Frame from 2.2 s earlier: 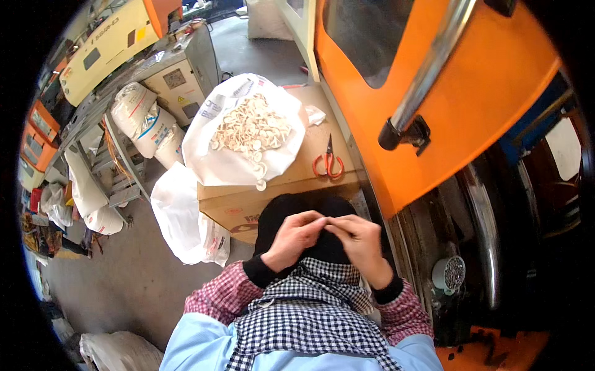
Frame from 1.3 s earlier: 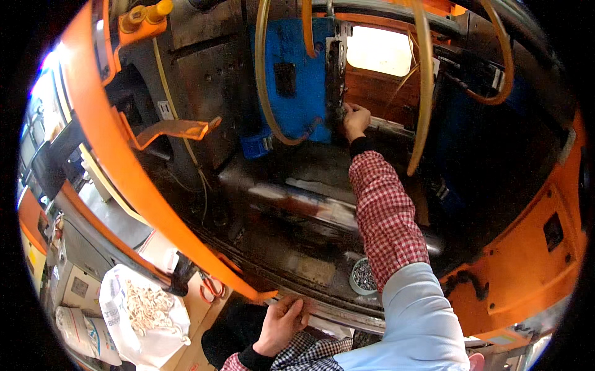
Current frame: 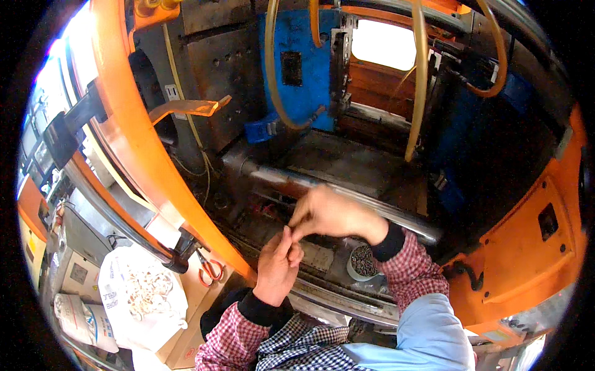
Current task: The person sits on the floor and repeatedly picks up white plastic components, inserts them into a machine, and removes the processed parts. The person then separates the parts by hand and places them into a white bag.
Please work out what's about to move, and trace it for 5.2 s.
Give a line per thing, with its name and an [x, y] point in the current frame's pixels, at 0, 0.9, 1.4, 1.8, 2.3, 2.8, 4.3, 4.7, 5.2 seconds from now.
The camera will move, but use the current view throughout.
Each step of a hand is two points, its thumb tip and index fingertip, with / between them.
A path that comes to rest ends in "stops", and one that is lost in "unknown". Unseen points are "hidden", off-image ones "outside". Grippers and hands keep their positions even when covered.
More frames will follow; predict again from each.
orange sliding machine door with window and handle: [125, 158] [125, 158] [125, 158] [125, 158] [125, 158] [125, 158] [125, 158] [125, 158] [110, 125]
left hand: [284, 230]/[296, 235] [292, 259]/[302, 253] [288, 264]/[296, 257] [275, 247]/[294, 255] [267, 239]/[297, 245] [286, 258]/[294, 243] [265, 259]/[284, 265] [260, 255]/[283, 251] [163, 240]/[148, 229]
right hand: [297, 230]/[297, 222] [350, 78]/[353, 78] [335, 90]/[337, 81] [308, 127]/[308, 128] [287, 255]/[284, 247] [327, 117]/[325, 114] [286, 242]/[286, 234] [286, 248]/[283, 242] [355, 50]/[358, 51]

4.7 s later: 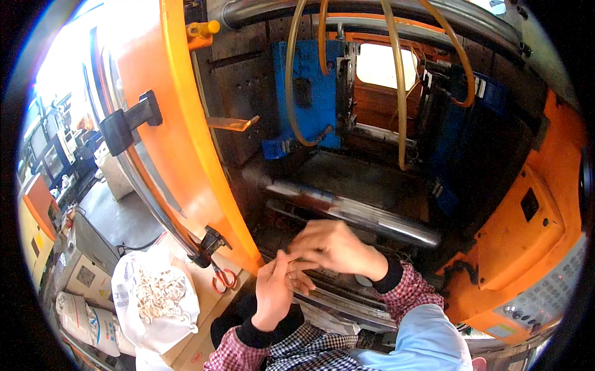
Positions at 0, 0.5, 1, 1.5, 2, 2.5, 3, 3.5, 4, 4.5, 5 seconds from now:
orange sliding machine door with window and handle: [167, 139] [147, 127] [139, 134] [157, 142] [214, 144] [323, 235] [321, 247] [211, 263] stops
white plastic runner with round molded parts: hidden hidden hidden hidden hidden [187, 316] [187, 316] [187, 316] [182, 328] [181, 347] [209, 352]
white plastic disc with stem: hidden hidden hidden hidden hidden hidden hidden hidden hidden [169, 350] [213, 359]
left hand: [278, 254]/[297, 252] [187, 238]/[173, 228] [186, 243]/[171, 234] [194, 240]/[181, 232] [256, 259]/[247, 255] [451, 345]/[450, 328] [500, 345]/[501, 317] [249, 342]/[249, 336] [190, 358]/[195, 350] [184, 352]/[186, 349] [196, 362]/[184, 357]
right hand: [301, 248]/[298, 242] [359, 75]/[361, 75] [354, 71]/[356, 70] [356, 82]/[356, 72] [270, 348]/[264, 345] [287, 353]/[283, 350] [281, 346]/[273, 347] [189, 313]/[185, 305] [173, 308]/[173, 312] [204, 335]/[191, 331] [191, 320]/[194, 330]

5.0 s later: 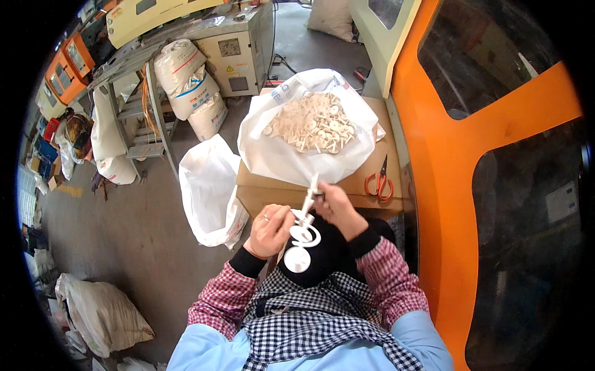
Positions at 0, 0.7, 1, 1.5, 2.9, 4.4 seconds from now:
white plastic runner with round molded parts: [303, 223] [290, 193] [288, 181] [305, 197] [278, 193] hidden
white plastic disc with stem: [301, 234] [293, 199] [289, 183] [303, 197] [291, 204] [311, 215]
left hand: [291, 225]/[291, 212] [287, 209]/[289, 204] [280, 200]/[284, 192] [291, 209]/[294, 200] [281, 199]/[293, 200] [296, 217]/[298, 199]
right hand: [319, 182]/[311, 191] [306, 207]/[308, 213] [327, 158]/[321, 170] [311, 175]/[306, 172] [307, 199]/[298, 189] [322, 223]/[317, 209]

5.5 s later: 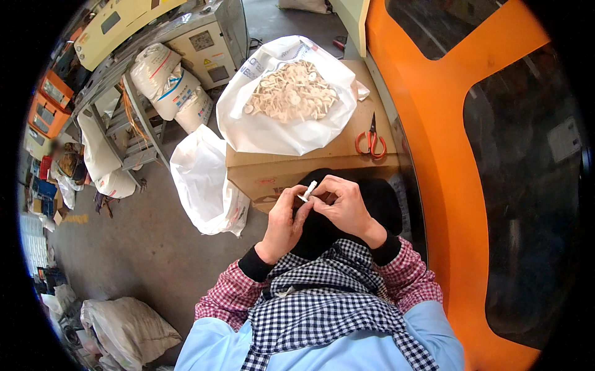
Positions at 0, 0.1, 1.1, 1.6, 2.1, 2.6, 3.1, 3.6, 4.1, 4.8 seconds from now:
white plastic disc with stem: [307, 193] [307, 194] [307, 203] [310, 199] [309, 195] [304, 196] [291, 159] hidden hidden hidden
left hand: [310, 204]/[305, 189] [310, 203]/[307, 190] [308, 211]/[307, 196] [309, 207]/[309, 193] [310, 204]/[310, 193] [303, 202]/[307, 189] [289, 158]/[292, 152] [294, 145]/[309, 148] [267, 207]/[275, 201] [190, 183]/[198, 188]
right hand: [312, 200]/[314, 195] [314, 202]/[315, 195] [317, 203]/[315, 207] [316, 197]/[315, 195] [316, 199]/[319, 195] [336, 179]/[339, 178] [344, 180]/[344, 182] [324, 184]/[325, 181] [277, 211]/[278, 208] [369, 218]/[366, 210]

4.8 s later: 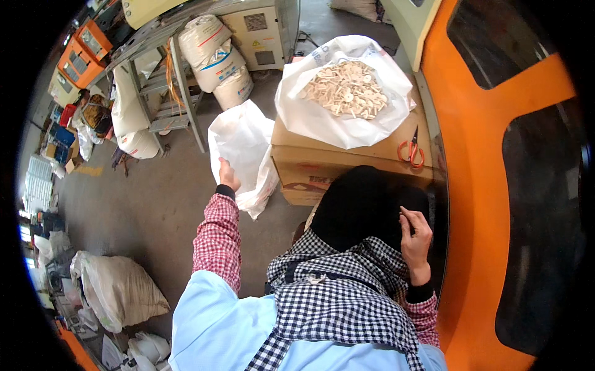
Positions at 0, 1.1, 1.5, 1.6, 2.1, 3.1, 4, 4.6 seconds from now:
orange sliding machine door with window and handle: [516, 209] [574, 236] hidden hidden hidden [556, 139] [549, 147] [549, 147]
white plastic runner with round molded parts: hidden hidden hidden hidden [584, 206] [514, 248] hidden hidden
left hand: [225, 155]/[231, 161] [482, 360]/[486, 353] [528, 235]/[525, 228] [524, 194]/[520, 190] [511, 143]/[506, 142] [489, 143]/[493, 137] [421, 220]/[420, 219] [456, 261]/[454, 259]
right hand: [406, 218]/[404, 209] [404, 360]/[406, 345] [529, 297]/[530, 290] [548, 242]/[551, 236] [582, 217]/[578, 211] [511, 276]/[514, 264] [458, 257]/[463, 251] [482, 289]/[488, 284]

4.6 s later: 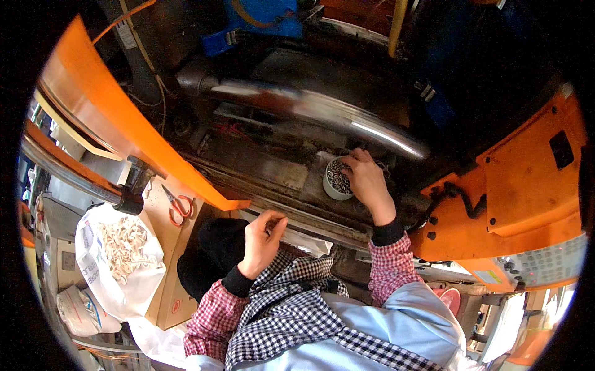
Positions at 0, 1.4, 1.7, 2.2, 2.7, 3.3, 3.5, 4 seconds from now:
left hand: [285, 220]/[284, 220] [310, 163]/[321, 169] [317, 166]/[326, 170] [317, 166]/[325, 167] [281, 183]/[290, 179] [268, 197]/[278, 192] [265, 197]/[274, 191] [252, 162]/[262, 165]
right hand: [349, 172]/[347, 162] [346, 178]/[346, 169] [349, 172]/[348, 166] [334, 171]/[332, 165] [324, 29]/[323, 29] [321, 7]/[329, 3] [316, 11]/[323, 4] [280, 44]/[281, 41]

